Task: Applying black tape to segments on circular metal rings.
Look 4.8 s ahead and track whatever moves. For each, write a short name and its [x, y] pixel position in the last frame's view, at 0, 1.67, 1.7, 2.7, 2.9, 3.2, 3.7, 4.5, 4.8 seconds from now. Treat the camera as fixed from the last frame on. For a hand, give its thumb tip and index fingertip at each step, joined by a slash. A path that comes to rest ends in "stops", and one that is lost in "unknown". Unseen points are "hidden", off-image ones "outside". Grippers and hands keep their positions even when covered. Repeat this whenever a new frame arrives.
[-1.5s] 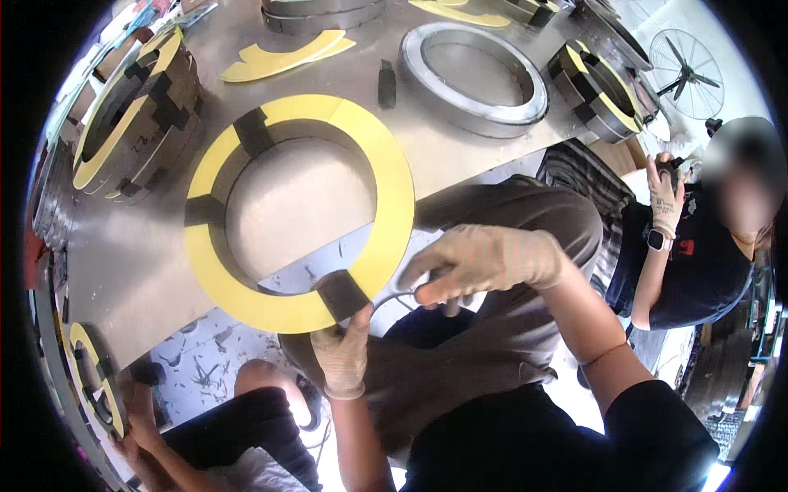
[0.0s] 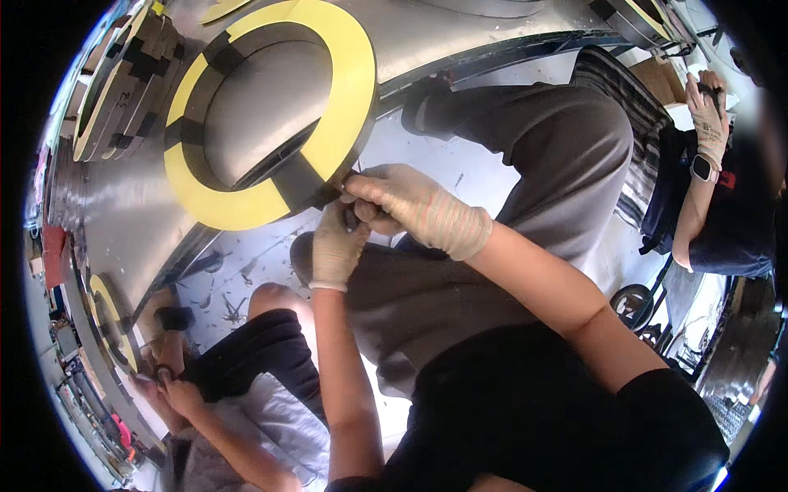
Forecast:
black tape roll: [351, 216] [472, 30] [467, 25] [315, 97] [314, 96] [320, 122] [320, 197] [370, 317] [335, 277]
small black knife: [355, 176] outside outside outside outside outside outside hidden hidden
left hand: [363, 222]/[348, 209] [378, 149]/[332, 133] [371, 168]/[325, 144] [304, 214]/[268, 178] [299, 208]/[267, 175] [319, 212]/[279, 170] [298, 318]/[187, 181] [368, 329]/[323, 312] [295, 234]/[263, 239]
right hand: [359, 210]/[356, 210] [455, 66]/[458, 54] [454, 59]/[458, 47] [355, 157]/[333, 100] [353, 154]/[313, 96] [347, 169]/[314, 114] [361, 247]/[347, 202] [399, 355]/[379, 320] [363, 333]/[344, 271]

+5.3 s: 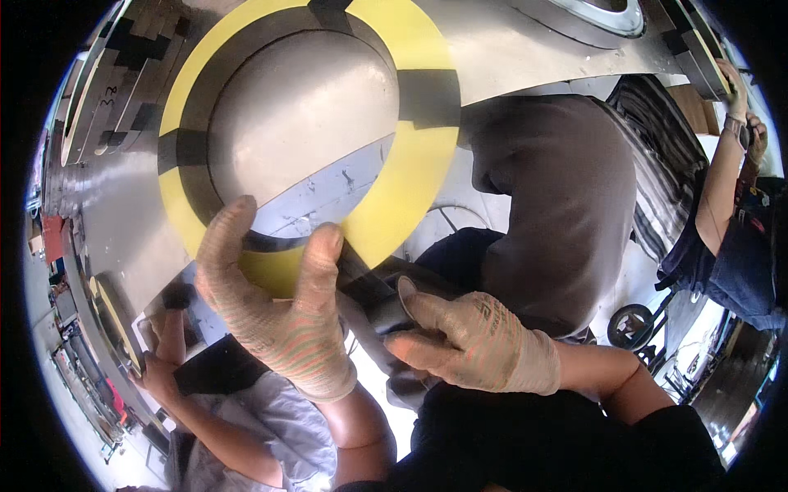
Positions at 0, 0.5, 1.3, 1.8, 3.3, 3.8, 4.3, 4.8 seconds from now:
metal ring with yellow segments and black tape: [309, 138] [316, 131] [306, 164] [296, 193] [315, 169] [303, 191] [288, 185] [287, 151]
black tape roll: [388, 307] hidden hidden hidden [352, 182] [362, 215] [310, 319] [368, 182]
left hand: [335, 229]/[284, 231] [380, 325]/[312, 239] [361, 308]/[317, 229] [337, 333]/[308, 238] [290, 300]/[313, 247] [289, 312]/[318, 246] [299, 300]/[323, 232] [309, 275]/[326, 228]
right hand: [404, 355]/[397, 296] [429, 266]/[400, 210] [430, 254]/[378, 190] [423, 254]/[373, 191] [390, 210]/[366, 162] [490, 263]/[434, 251] [321, 343]/[289, 289] [386, 210]/[361, 179]

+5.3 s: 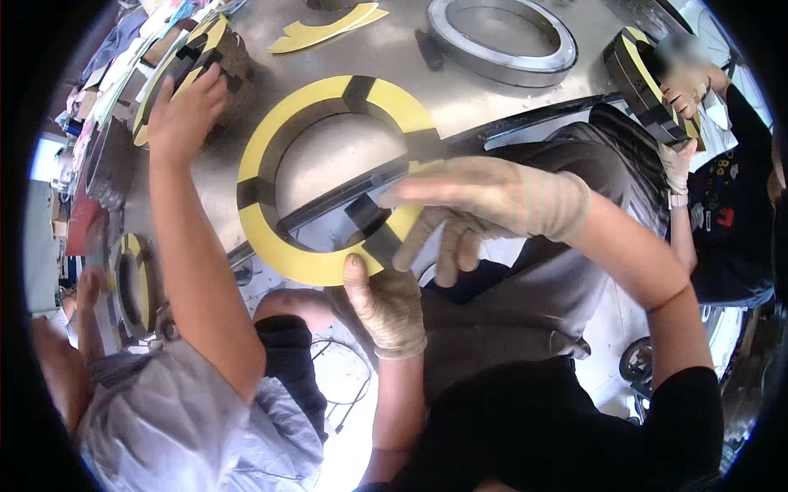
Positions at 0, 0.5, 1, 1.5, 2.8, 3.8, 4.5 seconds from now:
metal ring with yellow segments and black tape: [340, 181] [354, 187] [339, 180] stops
black tape roll: [368, 212] [436, 289] [378, 282] hidden hidden [428, 299] hidden
small black knife: [428, 49] [428, 49] [428, 49] [407, 47] [406, 278] [486, 274] [484, 73]
left hand: [347, 261]/[366, 223] [362, 262]/[367, 217] [409, 268]/[378, 240] [392, 252]/[367, 236] [404, 256]/[388, 246] [448, 308]/[422, 258] [294, 284]/[281, 249]
right hand: [425, 198]/[407, 215] [443, 302]/[438, 305] [449, 244]/[448, 241] [435, 102]/[418, 66] [422, 291]/[443, 329] [494, 281]/[475, 260] [488, 104]/[489, 78]

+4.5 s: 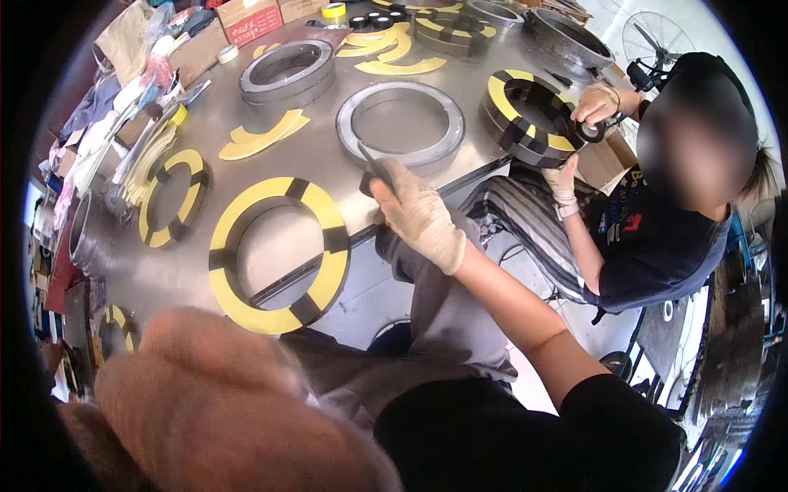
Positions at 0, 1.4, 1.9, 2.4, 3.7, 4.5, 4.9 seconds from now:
metal ring with yellow segments and black tape: [280, 255] [280, 255] [285, 260] [233, 238] [216, 154] stops
black tape roll: hidden hidden hidden [331, 161] [323, 135] [256, 158] [256, 158]
small black knife: [374, 167] [367, 156] [309, 145] hidden hidden hidden [310, 133]
gray metal ring: [400, 128] [400, 128] [400, 128] [400, 128] [400, 128] [384, 161] [302, 224]
bunch of yellow curved segments: [265, 137] [265, 137] [265, 137] [246, 145] [440, 98] [471, 104] [337, 169]
left hand: [252, 326]/[244, 306] [216, 266]/[202, 260] [350, 308]/[317, 297] [284, 276]/[254, 257] [335, 157]/[326, 133] [414, 224]/[398, 197] [346, 278]/[322, 249]
right hand: [378, 192]/[380, 169] [371, 169]/[374, 150] [322, 153]/[319, 140] [265, 155]/[264, 130] [455, 101]/[443, 114] [480, 77]/[459, 92] [353, 134]/[328, 145]

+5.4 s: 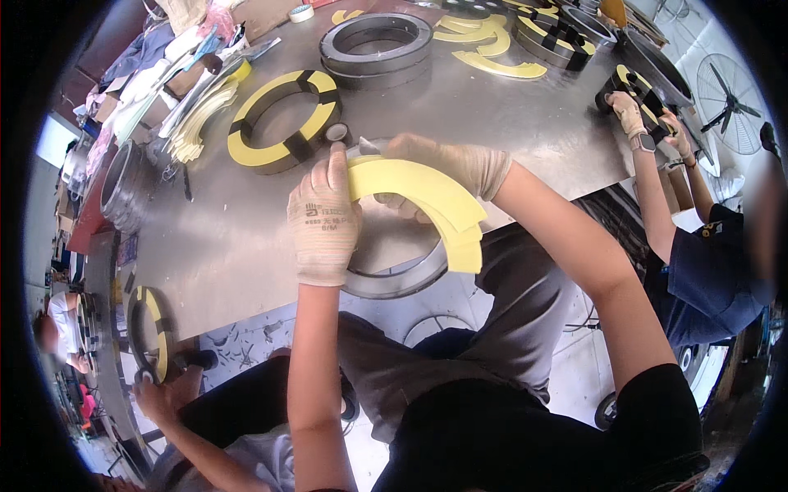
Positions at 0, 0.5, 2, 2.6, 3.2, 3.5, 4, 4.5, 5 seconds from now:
small black knife: [368, 146] [434, 95] [446, 102] stops
bunch of yellow curved segments: [425, 191] [392, 152] [245, 205] [276, 234] [284, 298] [273, 351] [265, 342] [267, 327] [258, 310]
yellow curved segment: hidden hidden [346, 145] [375, 143] stops
yellow curved segment: hidden hidden [335, 171] [486, 240] [462, 228] stops
yellow curved segment: hidden hidden hidden hidden hidden [295, 261] [288, 282] [291, 249] [311, 259]
left hand: [349, 194]/[337, 144] [345, 182]/[330, 149] [251, 248]/[244, 254] [275, 273]/[267, 281] [290, 320]/[305, 308] [344, 333]/[320, 308] [324, 350]/[329, 314] [297, 334]/[314, 310] [273, 356]/[299, 346]
right hand: [398, 152]/[397, 176] [426, 100]/[436, 85] [378, 157]/[383, 124] [486, 250]/[485, 243] [464, 257]/[468, 248] [304, 314]/[327, 278] [288, 327]/[314, 292] [291, 312]/[313, 261] [318, 311]/[323, 259]

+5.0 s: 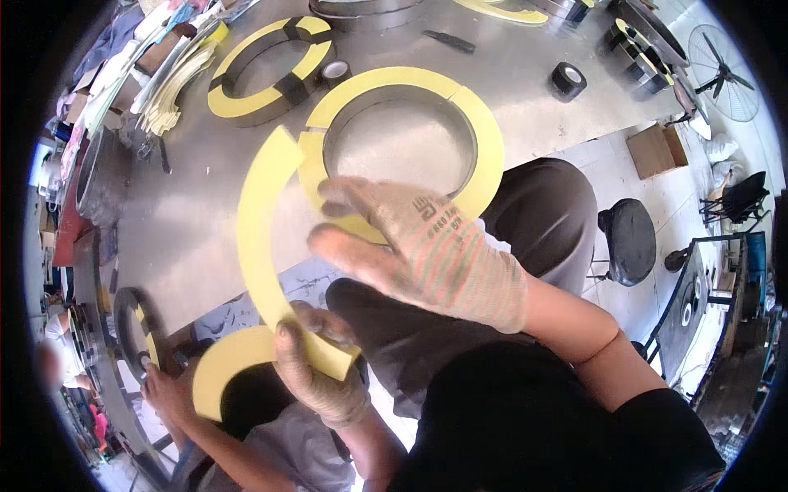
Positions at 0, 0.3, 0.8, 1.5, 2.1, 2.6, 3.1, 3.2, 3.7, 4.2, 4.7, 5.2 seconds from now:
black tape roll: [335, 73] [335, 73] [335, 73] [335, 73] [335, 73] [379, 78] [522, 119] [534, 163] [564, 237] [535, 241] [536, 233] [528, 237]
gray metal ring: [400, 155] [400, 155] [400, 155] [395, 161] [412, 143] [414, 149] [440, 148] stops
bunch of yellow curved segments: [259, 271] [426, 147] [501, 29] [514, 49] stops
yellow curved segment: [376, 76] [376, 76] [376, 76] [376, 76] [447, 69] [465, 76] [487, 87] stops
yellow curved segment: [490, 148] [490, 148] [490, 148] [479, 154] [474, 197] [471, 198] [455, 211] stops
yellow curved segment: [323, 197] [332, 184] [332, 184] [345, 231] [325, 131] [317, 145] stops
left hand: [285, 326]/[314, 310] [468, 204]/[456, 180] [424, 204]/[407, 161] [338, 252]/[357, 207] [457, 245]/[446, 186] [425, 245]/[428, 201] [474, 244]/[385, 134] [517, 275]/[360, 120] [544, 306]/[503, 219] [520, 305]/[505, 253] [525, 294]/[491, 243] [452, 271]/[476, 237]
right hand: [337, 260]/[337, 196] [419, 177]/[434, 102] [505, 44]/[515, 36] [400, 264]/[400, 230] [479, 173]/[457, 149] [333, 76]/[336, 67] [542, 182]/[485, 136] [545, 233]/[502, 169] [538, 275]/[540, 252] [525, 294]/[524, 262] [522, 285]/[524, 251] [530, 276]/[519, 254]

